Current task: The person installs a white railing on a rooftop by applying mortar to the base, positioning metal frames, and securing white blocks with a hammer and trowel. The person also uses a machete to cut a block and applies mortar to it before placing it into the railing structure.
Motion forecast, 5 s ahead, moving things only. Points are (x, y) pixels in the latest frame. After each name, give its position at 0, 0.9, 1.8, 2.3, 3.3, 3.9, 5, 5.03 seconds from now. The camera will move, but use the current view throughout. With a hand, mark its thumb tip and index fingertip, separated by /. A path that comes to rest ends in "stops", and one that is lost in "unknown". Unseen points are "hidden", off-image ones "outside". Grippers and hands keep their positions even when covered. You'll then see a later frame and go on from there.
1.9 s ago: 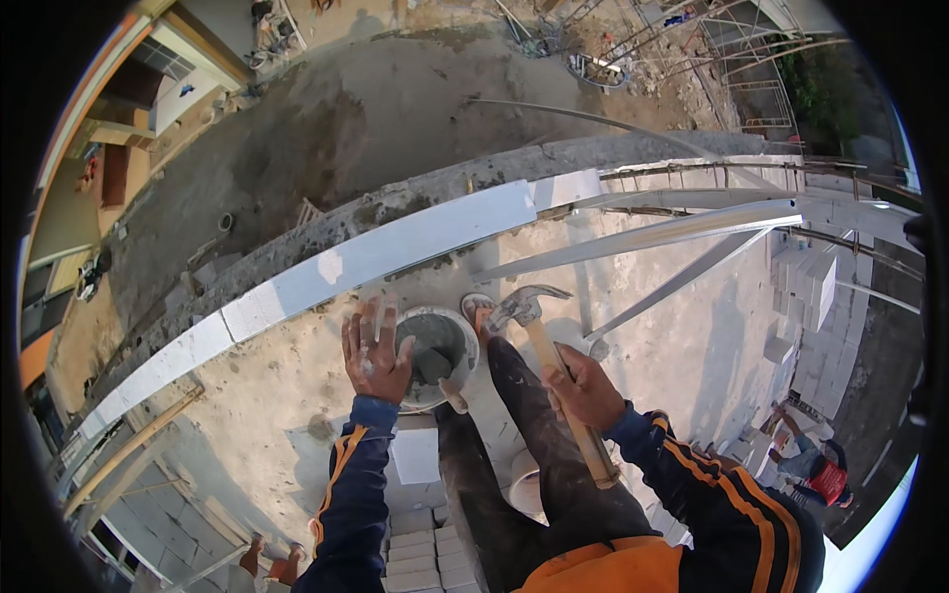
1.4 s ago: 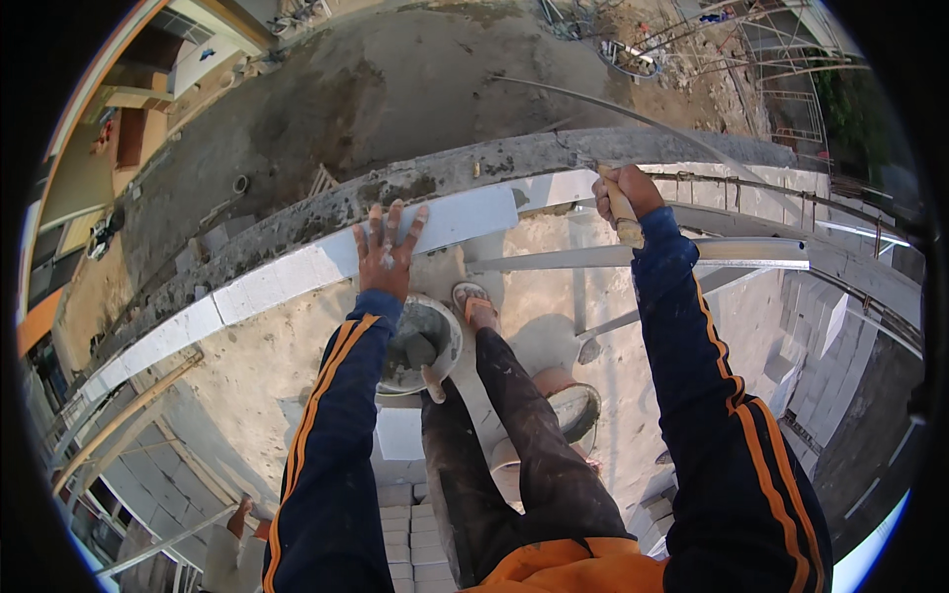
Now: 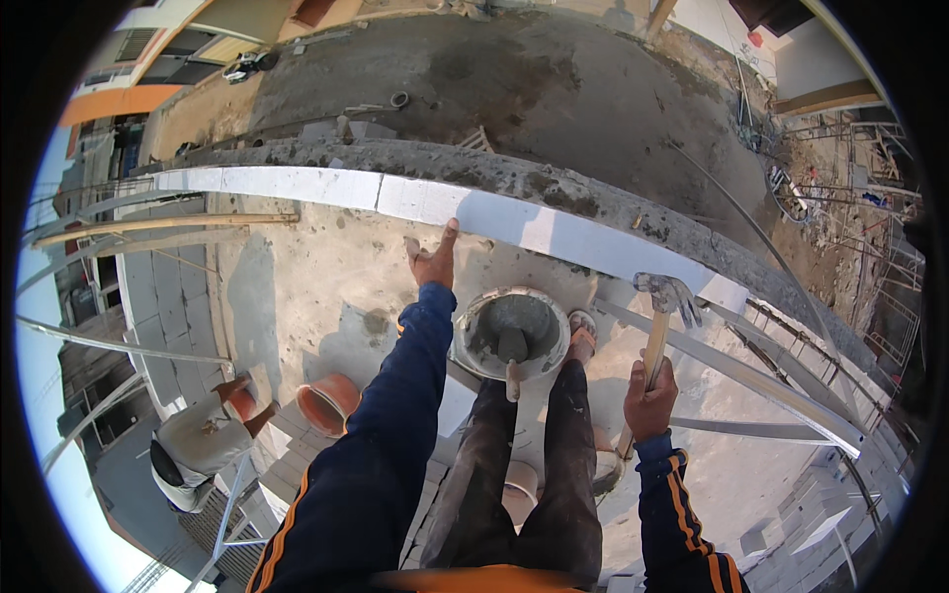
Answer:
claw hammer with wooden handle: (654, 353) (669, 356) (695, 346) (633, 326) (690, 332) (656, 357) (578, 377) (578, 377)
left hand: (458, 224)/(409, 233) (449, 206)/(403, 198) (575, 271)/(618, 255) (573, 268)/(615, 253) (572, 267)/(609, 250) (586, 263)/(613, 245) (571, 259)/(596, 236) (567, 264)/(590, 240)
right hand: (642, 362)/(649, 349) (673, 348)/(679, 330) (713, 327)/(714, 311) (636, 365)/(657, 329) (712, 318)/(705, 313) (653, 395)/(700, 374) (520, 451)/(528, 449) (514, 457)/(518, 454)

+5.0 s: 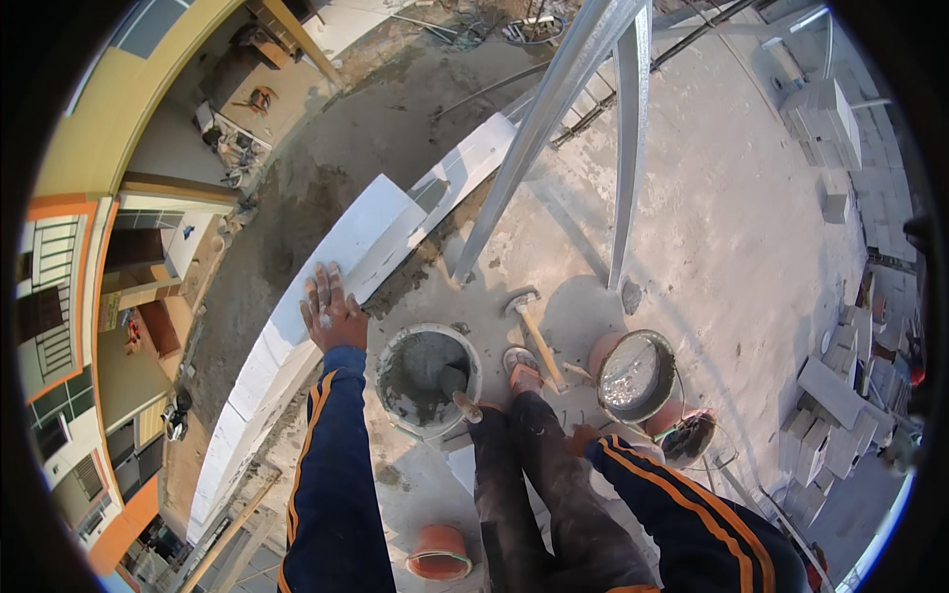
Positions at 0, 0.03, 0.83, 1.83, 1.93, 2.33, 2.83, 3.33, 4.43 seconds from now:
left hand: (347, 298)/(333, 267) (349, 304)/(335, 274) (512, 527)/(486, 511) (432, 499)/(419, 481) (425, 492)/(414, 472) (392, 486)/(385, 474) (419, 190)/(416, 182) (435, 382)/(430, 383) (320, 482)/(322, 463)
right hand: (567, 429)/(573, 419) (567, 439)/(572, 431) (466, 421)/(467, 406) (505, 437)/(515, 424) (533, 446)/(543, 436) (508, 457)/(518, 451) (647, 149)/(646, 147) (571, 322)/(595, 303) (464, 497)/(487, 479)

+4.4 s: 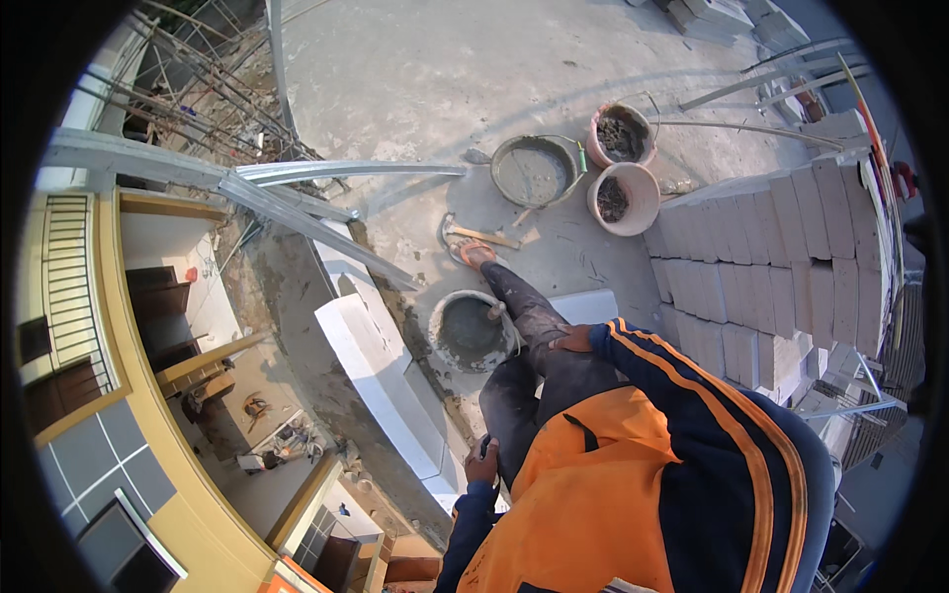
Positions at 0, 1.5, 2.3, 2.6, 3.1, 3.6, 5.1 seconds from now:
left hand: (496, 446)/(489, 438) (413, 432)/(408, 423) (282, 243)/(294, 239) (294, 217)/(306, 222) (289, 241)/(297, 245) (287, 220)/(301, 224) (296, 206)/(300, 217)
right hand: (548, 345)/(559, 323) (484, 256)/(484, 257) (318, 228)/(320, 226) (313, 192)/(315, 196) (313, 215)/(317, 220) (317, 179)/(316, 184) (299, 175)/(301, 179)

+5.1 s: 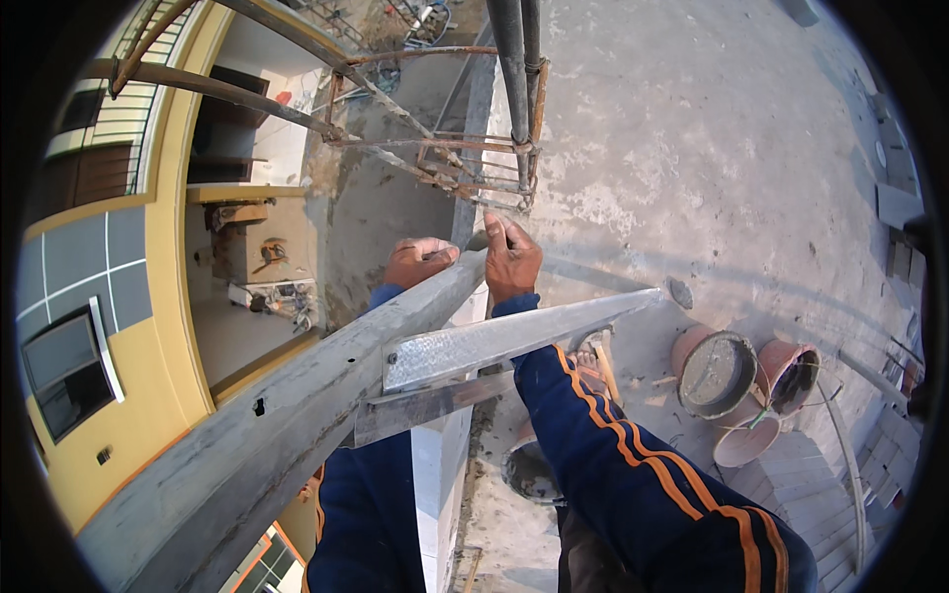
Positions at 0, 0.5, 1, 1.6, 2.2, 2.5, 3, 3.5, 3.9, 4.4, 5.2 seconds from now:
thin guide string: (473, 237) (462, 240) (481, 276) (507, 324) (389, 241) hidden hidden hidden hidden (506, 402) (514, 372)
left hand: (455, 254)/(449, 255) (441, 244)/(436, 245) (435, 243)/(447, 235) (437, 260)/(438, 261) (409, 266)/(416, 257) (424, 260)/(427, 250) (421, 270)/(431, 257) (417, 296)/(423, 275) (423, 292)/(431, 272) (464, 423)/(455, 404) (591, 388)/(513, 358)
right hand: (492, 220)/(489, 218) (490, 234)/(481, 235) (514, 299)/(512, 302) (550, 344)/(560, 323) (404, 240)/(389, 198) (436, 225)/(425, 216) (475, 156)/(478, 176) (506, 165)/(487, 156) (558, 191)/(548, 168) (536, 404)/(538, 372) (521, 372)/(505, 383)

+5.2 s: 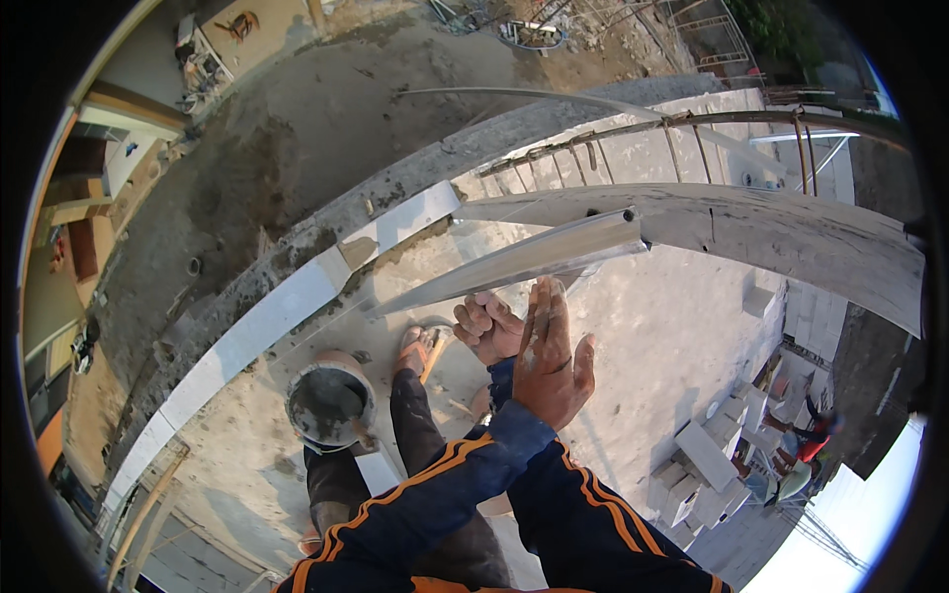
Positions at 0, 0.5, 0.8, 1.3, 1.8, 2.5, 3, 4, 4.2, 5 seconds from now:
thin guide string: (519, 296) (557, 284) (578, 278) (528, 308) hidden hidden hidden hidden hidden hidden
left hand: (584, 343)/(557, 287) (588, 319)/(544, 277) (580, 310)/(543, 266) (525, 330)/(511, 287) (322, 462)/(310, 445) (272, 560)/(276, 558) outside outside (168, 592)/(170, 585) (123, 532)/(128, 526)
right hand: (503, 301)/(484, 299) (515, 353)/(506, 346) (589, 273)/(597, 248) (558, 310)/(539, 305) (557, 241)/(553, 229) (370, 370)/(358, 374) (185, 435)/(189, 427) (94, 503)/(96, 492) (96, 524)/(98, 513) (113, 515)/(112, 513)

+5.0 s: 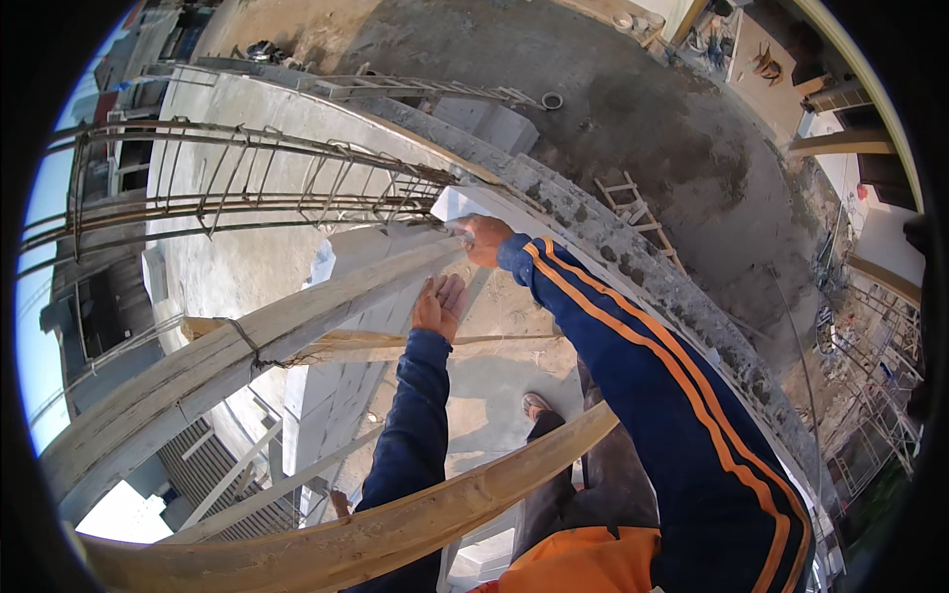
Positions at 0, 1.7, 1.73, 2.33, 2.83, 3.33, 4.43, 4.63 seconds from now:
thin guide string: hidden (474, 307) (473, 306) (491, 259) (469, 243) (457, 239) (438, 265) (433, 269)
left hand: (427, 276)/(441, 277) (445, 263)/(457, 266) (444, 261)/(454, 265) (436, 229)/(428, 233) (421, 222)/(412, 229) (411, 216)/(409, 228) (382, 248)/(381, 260) (387, 278)/(381, 273)
right hand: (466, 242)/(452, 227) (500, 327)/(483, 312) (499, 331)/(480, 316) (500, 278)/(506, 262) (469, 247)/(473, 241) (464, 248)/(467, 246) (448, 268)/(450, 268) (448, 274)/(448, 272)

